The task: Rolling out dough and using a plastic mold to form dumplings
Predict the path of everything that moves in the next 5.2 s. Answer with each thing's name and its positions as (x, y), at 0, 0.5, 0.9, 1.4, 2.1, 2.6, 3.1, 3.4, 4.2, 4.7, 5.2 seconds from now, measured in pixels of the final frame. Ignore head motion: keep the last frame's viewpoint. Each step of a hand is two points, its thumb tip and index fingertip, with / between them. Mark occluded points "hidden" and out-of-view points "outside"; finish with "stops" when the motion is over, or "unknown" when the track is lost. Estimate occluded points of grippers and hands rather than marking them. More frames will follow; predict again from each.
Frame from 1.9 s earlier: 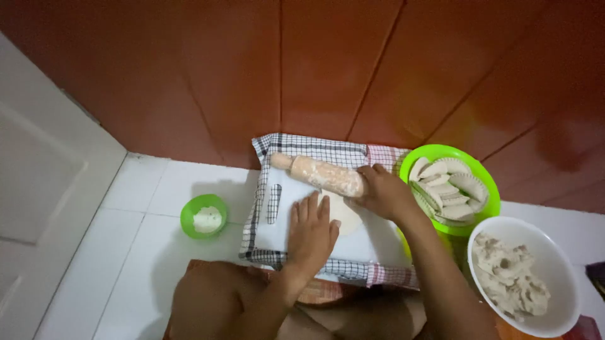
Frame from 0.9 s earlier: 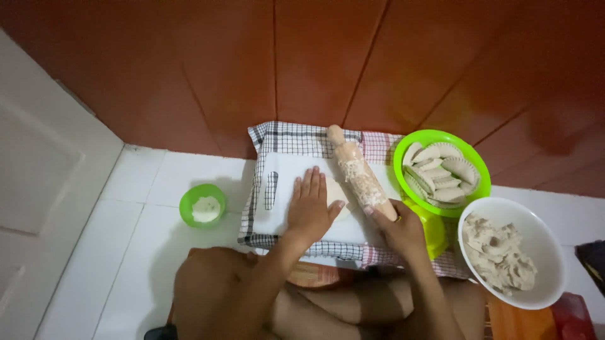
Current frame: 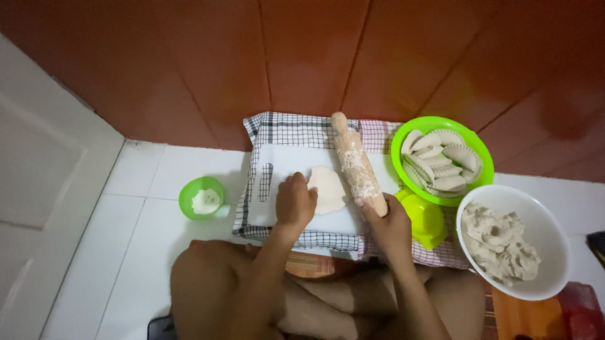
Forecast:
wooden rolling pin: (357, 166) (361, 166) (360, 166) (320, 172) (312, 180) (306, 204) (312, 210) (317, 193) (313, 158) (314, 165) (318, 145)
flat dough piece / dumpling: (326, 190) (328, 185) (317, 184) stops
left hand: (314, 190)/(304, 185) (321, 178)/(317, 180) (310, 167)/(303, 163) (296, 122)/(296, 116) (288, 154)/(283, 158) (290, 207)/(272, 181) (293, 223)/(265, 200) (297, 187)/(277, 177) (291, 132)/(280, 131) (287, 134)/(275, 133) (280, 95)/(279, 105)
right hand: (361, 203)/(378, 196) (364, 201)/(379, 195) (364, 201)/(379, 195) (342, 200)/(348, 171) (351, 170)/(346, 168) (343, 220)/(345, 195) (357, 230)/(359, 206) (344, 213)/(350, 178) (345, 142)/(355, 149) (346, 148)/(357, 154) (354, 121)/(363, 130)

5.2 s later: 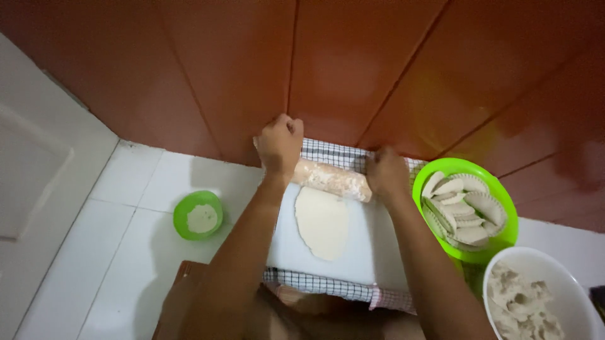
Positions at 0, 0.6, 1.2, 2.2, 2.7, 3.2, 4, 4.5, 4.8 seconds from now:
wooden rolling pin: (329, 178) (334, 159) stops
flat dough piece / dumpling: (322, 222) (330, 222) (321, 220) (332, 228) (358, 228) (354, 225) (353, 228) (327, 226) (327, 226)
yellow-green plastic dumpling mold: (469, 272) (469, 272) (435, 272) (363, 267) (363, 267) (359, 268) (368, 277) (353, 264) (350, 276)
left hand: (295, 123)/(292, 132) (323, 207)/(303, 189) (308, 194)/(300, 190) (319, 215)/(318, 204) (331, 217)/(327, 209) (330, 220)/(321, 207) (338, 229)/(328, 214) (332, 225)/(323, 222) (323, 239)/(318, 216)
right hand: (370, 157)/(377, 167) (412, 143)/(408, 150) (415, 292)/(428, 285) (341, 255)/(334, 228) (376, 234)/(378, 219) (379, 234)/(386, 217) (386, 222)/(377, 220) (323, 229)/(350, 213) (329, 247)/(356, 209)

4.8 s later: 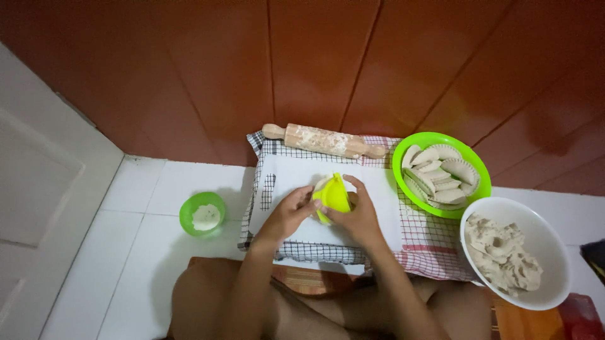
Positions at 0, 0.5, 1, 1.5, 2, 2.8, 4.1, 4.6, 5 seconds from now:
yellow-green plastic dumpling mold: (332, 197) (337, 193) (351, 187) (343, 190) (340, 189) (343, 190) (345, 190) (349, 187) (344, 188)
small dough scrap: hidden hidden hidden hidden (341, 214) (338, 217) (335, 226) (500, 232) hidden
left hand: (316, 202)/(312, 188) (325, 198)/(320, 190) (343, 199)/(337, 190) (344, 200)/(338, 191) (340, 196)/(338, 196) (342, 204)/(339, 190) (341, 232)/(334, 221) (376, 210)/(371, 188) (346, 204)/(342, 193)
right hand: (323, 211)/(344, 178) (338, 216)/(341, 194) (351, 202)/(349, 195) (347, 205)/(349, 201) (361, 193)/(355, 192) (351, 204)/(347, 195) (342, 235)/(343, 223) (491, 237)/(489, 229) (361, 231)/(358, 218)

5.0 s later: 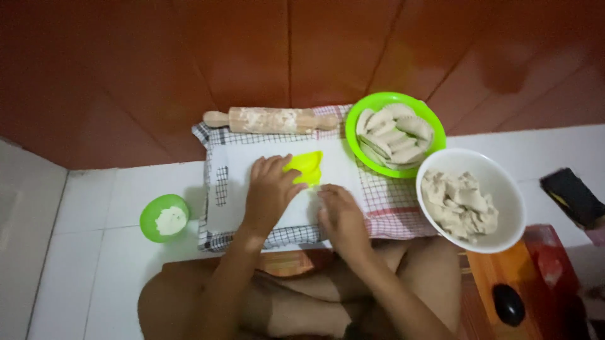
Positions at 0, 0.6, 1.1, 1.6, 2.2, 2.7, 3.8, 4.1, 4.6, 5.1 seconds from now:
flat dough piece / dumpling: hidden (291, 187) (299, 184) (294, 183) (369, 139) (391, 118) (387, 120) stops
yellow-green plastic dumpling mold: (302, 168) (290, 183) (286, 176) (283, 184) stops
lump of dough: hidden hidden hidden hidden hidden hidden hidden hidden (463, 175) (485, 174)
left hand: (305, 185)/(299, 174) (276, 166)/(273, 170) (309, 190)/(293, 177) (296, 193)/(288, 187) (366, 133)/(354, 124) (389, 121)/(383, 113) (431, 196)/(460, 143) (429, 185)/(441, 161) (432, 185)/(445, 163) (432, 185)/(441, 174)
right hand: (323, 209)/(318, 196) (307, 224)/(301, 206) (306, 226)/(300, 208) (307, 229)/(298, 206) (379, 152)/(378, 136) (403, 116)/(391, 107) (442, 219)/(445, 169) (427, 213)/(436, 175) (450, 186)/(459, 168) (493, 180)/(472, 172)

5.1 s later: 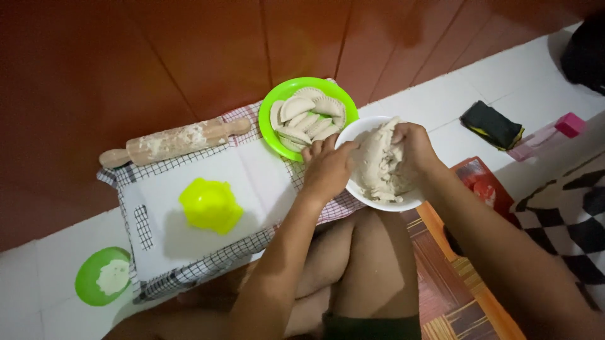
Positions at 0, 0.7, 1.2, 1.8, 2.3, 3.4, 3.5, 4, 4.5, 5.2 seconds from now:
lump of dough: (386, 137) (389, 135) (403, 131) (419, 129) (406, 133) (329, 185) (310, 194) (315, 218) (386, 220) (386, 216)
left hand: (350, 159)/(356, 146) (387, 160)/(368, 140) (385, 157)/(369, 147) (367, 156)/(360, 150) (399, 161)/(390, 128) (297, 165)/(309, 186) (277, 174)/(288, 199) (304, 174)/(305, 192) (363, 129)/(358, 160) (375, 152)/(382, 160)
right hand: (392, 141)/(376, 138) (386, 136)/(381, 140) (405, 132)/(409, 135) (420, 137)/(415, 124) (410, 128)/(409, 110) (330, 161)/(331, 178) (308, 172)/(308, 190) (302, 179)/(298, 197) (383, 183)/(379, 185) (391, 185)/(381, 183)

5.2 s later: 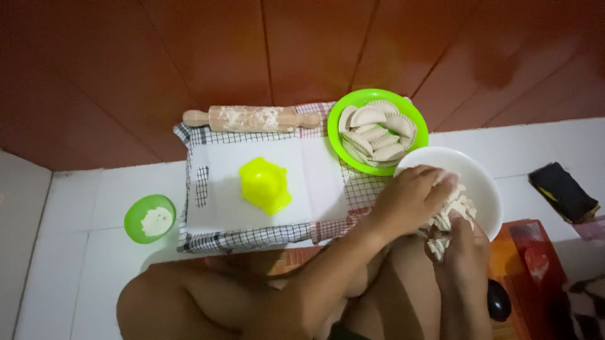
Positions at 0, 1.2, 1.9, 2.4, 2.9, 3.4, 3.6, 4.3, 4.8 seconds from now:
yellow-green plastic dumpling mold: (265, 185) (265, 185) (286, 182) (375, 201) stops
lump of dough: (439, 246) (390, 233) (229, 183) (242, 200) (258, 188) (273, 177) (273, 179) (275, 183) (276, 185)
left hand: (452, 179)/(453, 189) (390, 237)/(396, 220) (204, 155)/(231, 173) (222, 170)/(244, 197) (231, 199)/(293, 186) (261, 158)/(274, 159) (286, 161)/(283, 170) (302, 158)/(287, 152) (279, 144)/(277, 141)
right hand: (453, 216)/(442, 212) (400, 209)/(376, 193) (270, 204)/(287, 162) (340, 212)/(342, 191) (255, 203)/(256, 222) (282, 183)/(275, 160) (310, 141)/(310, 135) (301, 112)/(300, 99) (310, 113)/(299, 103)

